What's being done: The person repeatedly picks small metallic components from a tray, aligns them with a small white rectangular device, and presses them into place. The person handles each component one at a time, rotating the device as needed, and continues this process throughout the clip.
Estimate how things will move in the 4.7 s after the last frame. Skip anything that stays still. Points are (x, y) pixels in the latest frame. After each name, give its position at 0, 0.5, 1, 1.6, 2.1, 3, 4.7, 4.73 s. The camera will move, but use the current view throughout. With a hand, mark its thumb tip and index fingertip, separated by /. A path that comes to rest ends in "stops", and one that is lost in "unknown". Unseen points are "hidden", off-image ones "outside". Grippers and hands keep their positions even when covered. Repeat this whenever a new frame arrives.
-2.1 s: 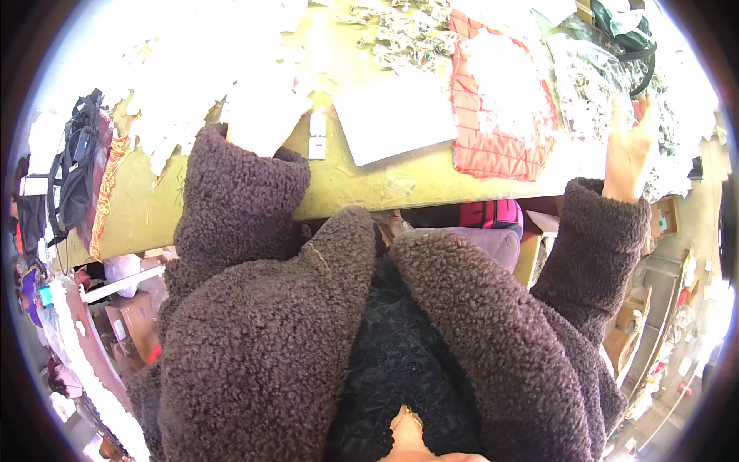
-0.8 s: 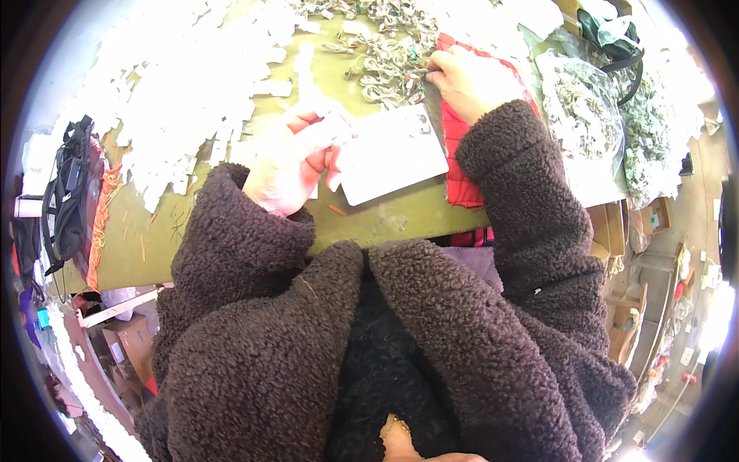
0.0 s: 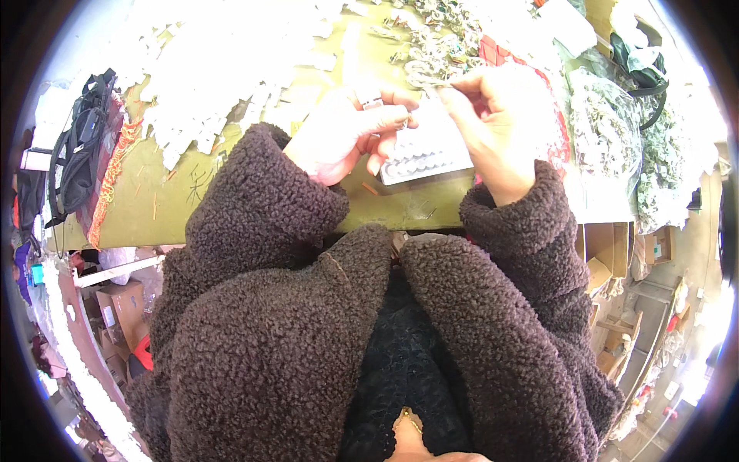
braided cord bracelet with beads: (420, 104) (414, 125) (414, 131) (415, 132) (418, 114) (406, 123) (391, 126) (391, 126)
white paper label strip: (375, 106) (377, 108) (381, 115) (390, 114) (398, 113) (402, 109) (388, 98) (388, 98)
left hand: (402, 111)/(413, 104) (406, 112)/(412, 111) (406, 125)/(404, 130) (409, 116)/(413, 135) (411, 124)/(418, 116) (400, 101)/(411, 103) (378, 94)/(398, 91) (378, 94)/(397, 91)
right hand: (443, 98)/(448, 94) (427, 145)/(411, 102) (418, 145)/(409, 112) (427, 139)/(423, 111) (436, 116)/(429, 111) (417, 139)/(417, 124) (451, 123)/(446, 113) (449, 126)/(444, 116)

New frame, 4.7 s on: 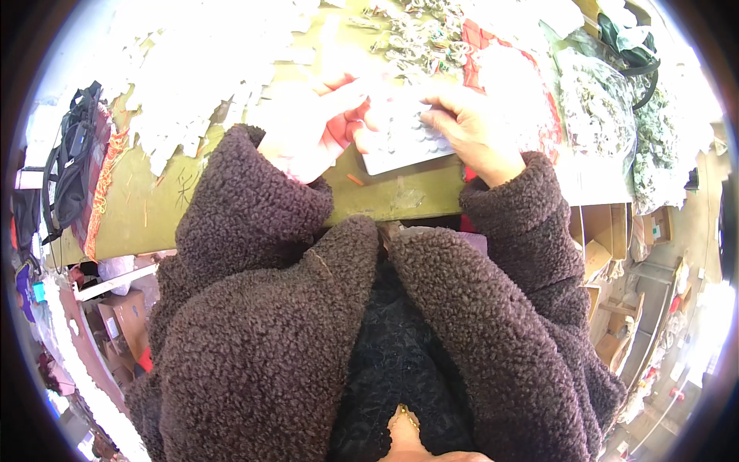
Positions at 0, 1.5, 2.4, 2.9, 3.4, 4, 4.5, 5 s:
braided cord bracelet with beads: (372, 115) (397, 145) (381, 124) (397, 141) (393, 143) (398, 162) (390, 147) (392, 146)
white paper label strip: (367, 88) (395, 105) (377, 96) (399, 110) (390, 114) (404, 130) (395, 115) (387, 115)
left hand: (356, 84)/(376, 80) (390, 108)/(405, 106) (365, 94)/(379, 87) (392, 110)/(409, 107) (382, 107)/(399, 108) (402, 140)/(415, 140) (393, 111)/(404, 106) (391, 121)/(397, 114)
right hand: (434, 112)/(429, 103) (407, 115)/(409, 104) (463, 109)/(464, 98) (429, 124)/(429, 107) (402, 132)/(394, 112) (417, 126)/(411, 110) (410, 122)/(401, 117) (411, 128)/(393, 131)

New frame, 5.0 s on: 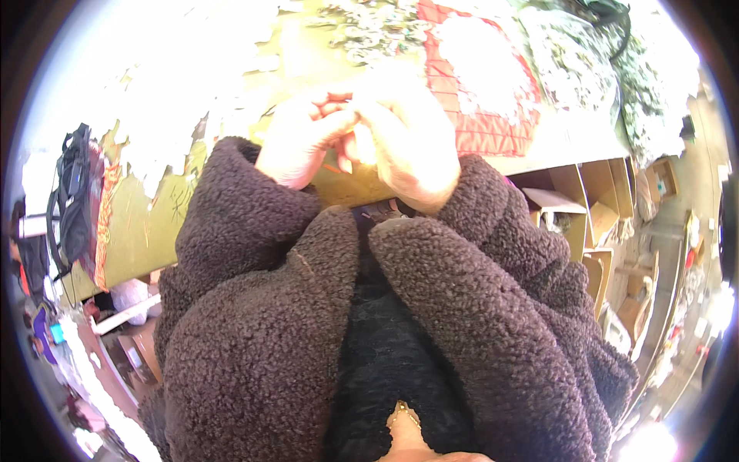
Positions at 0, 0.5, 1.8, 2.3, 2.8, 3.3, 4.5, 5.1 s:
braided cord bracelet with beads: (356, 129) (343, 125) (369, 142) (366, 145) (365, 149) (382, 132) hidden hidden
braided cord bracelet with green bead: hidden hidden hidden hidden hidden hidden (390, 48) (407, 24)
white paper label strip: (346, 101) (340, 102) (369, 116) (368, 123) (374, 126) (382, 128) hidden hidden
left hand: (351, 106)/(360, 99) (336, 100)/(351, 102) (363, 111)/(377, 110) (363, 112)/(376, 111) (365, 118)/(373, 121) (370, 117)/(375, 114) (354, 109)/(365, 104) (347, 103)/(360, 98)
right hand: (366, 107)/(351, 114) (472, 112)/(478, 100) (387, 113)/(381, 98) (388, 120)/(384, 113) (395, 130)/(388, 118) (398, 134)/(395, 115) (404, 47)/(403, 39) (416, 20)/(416, 20)

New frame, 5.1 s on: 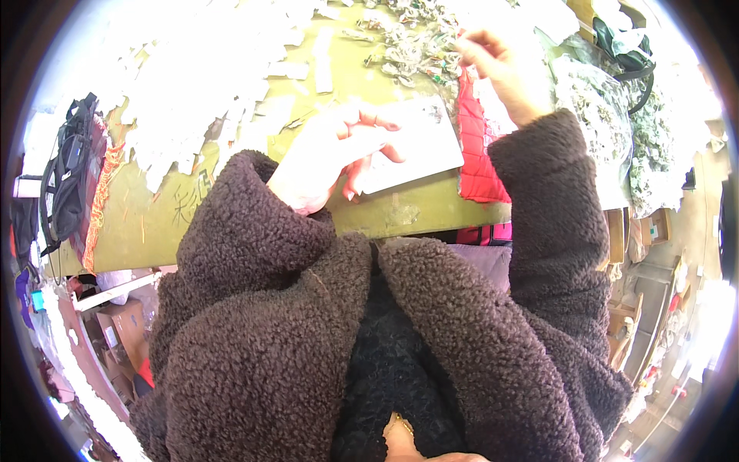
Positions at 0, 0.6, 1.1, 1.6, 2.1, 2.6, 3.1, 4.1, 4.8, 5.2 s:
braided cord bracelet with green bead: (448, 55) (372, 98) (387, 108) (389, 99) (378, 107) (388, 115) (395, 110) (430, 109) (396, 145) (409, 142)
left hand: (381, 135)/(392, 129) (373, 116)/(387, 100) (370, 130)/(389, 131) (378, 123)/(380, 112) (360, 104)/(365, 102) (362, 112)/(364, 100) (355, 111)/(359, 99) (385, 151)/(403, 138) (386, 137)/(392, 135) (321, 74)/(307, 78)
right hand: (458, 54)/(457, 53) (389, 112)/(377, 102) (396, 122)/(387, 85) (405, 108)/(399, 85) (393, 118)/(383, 96) (404, 121)/(391, 113) (418, 114)/(414, 109) (442, 115)/(428, 99) (409, 152)/(398, 124) (418, 152)/(418, 136)

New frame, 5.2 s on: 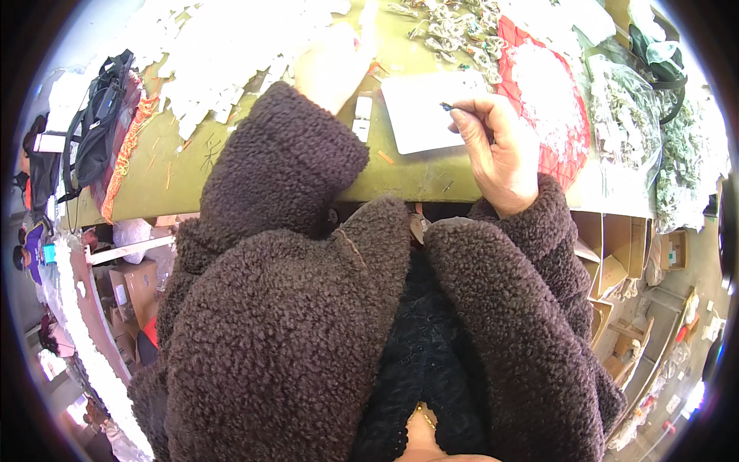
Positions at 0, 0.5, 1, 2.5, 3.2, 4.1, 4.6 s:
braided cord bracelet with green bead: (448, 109) (480, 98) (455, 95) (434, 93) (403, 94) (415, 112) (416, 112)
white paper label strip: (368, 35) (395, 61) (430, 78) (429, 81) (405, 68) (417, 75) (419, 78)
left hand: (365, 42)/(351, 46) (390, 66)/(386, 65) (412, 65)/(433, 64) (427, 70)/(434, 94) (390, 52)/(408, 66) (410, 74)/(421, 76) (412, 73)/(425, 78)
right hand: (456, 119)/(456, 104) (489, 106)/(481, 99) (465, 96)/(456, 86) (449, 107)/(453, 98) (476, 94)/(468, 83) (478, 85)/(477, 76) (474, 94)/(477, 87)

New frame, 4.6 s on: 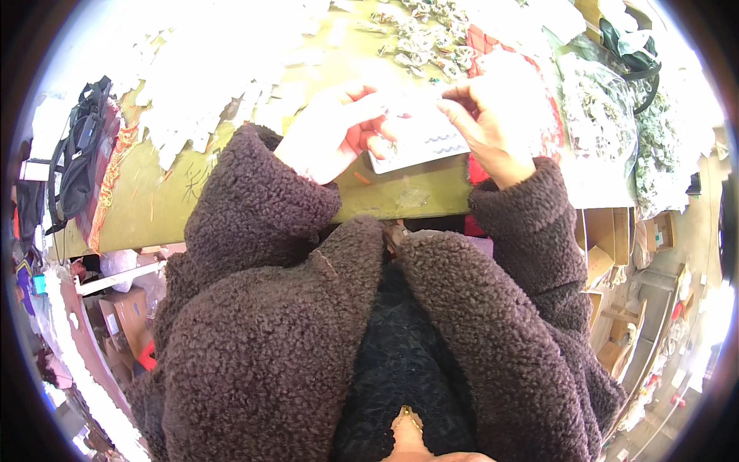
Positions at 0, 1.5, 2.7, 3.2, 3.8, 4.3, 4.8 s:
braided cord bracelet with green bead: (388, 132) (391, 130) (407, 149) (400, 142) (404, 139) (385, 137) (402, 151)
white paper label strip: (388, 99) (388, 106) (408, 126) (403, 122) (405, 121) (384, 115) (402, 128)
left hand: (381, 92)/(395, 97) (381, 108)/(392, 103) (403, 136)/(417, 137) (399, 115)/(410, 112) (397, 127)/(411, 116) (384, 116)/(399, 111) (400, 123)/(417, 121)
right hand: (445, 107)/(447, 99) (452, 107)/(455, 100) (418, 125)/(411, 116) (417, 134)/(408, 126) (424, 152)/(417, 135) (509, 148)/(512, 140) (473, 141)/(464, 121)

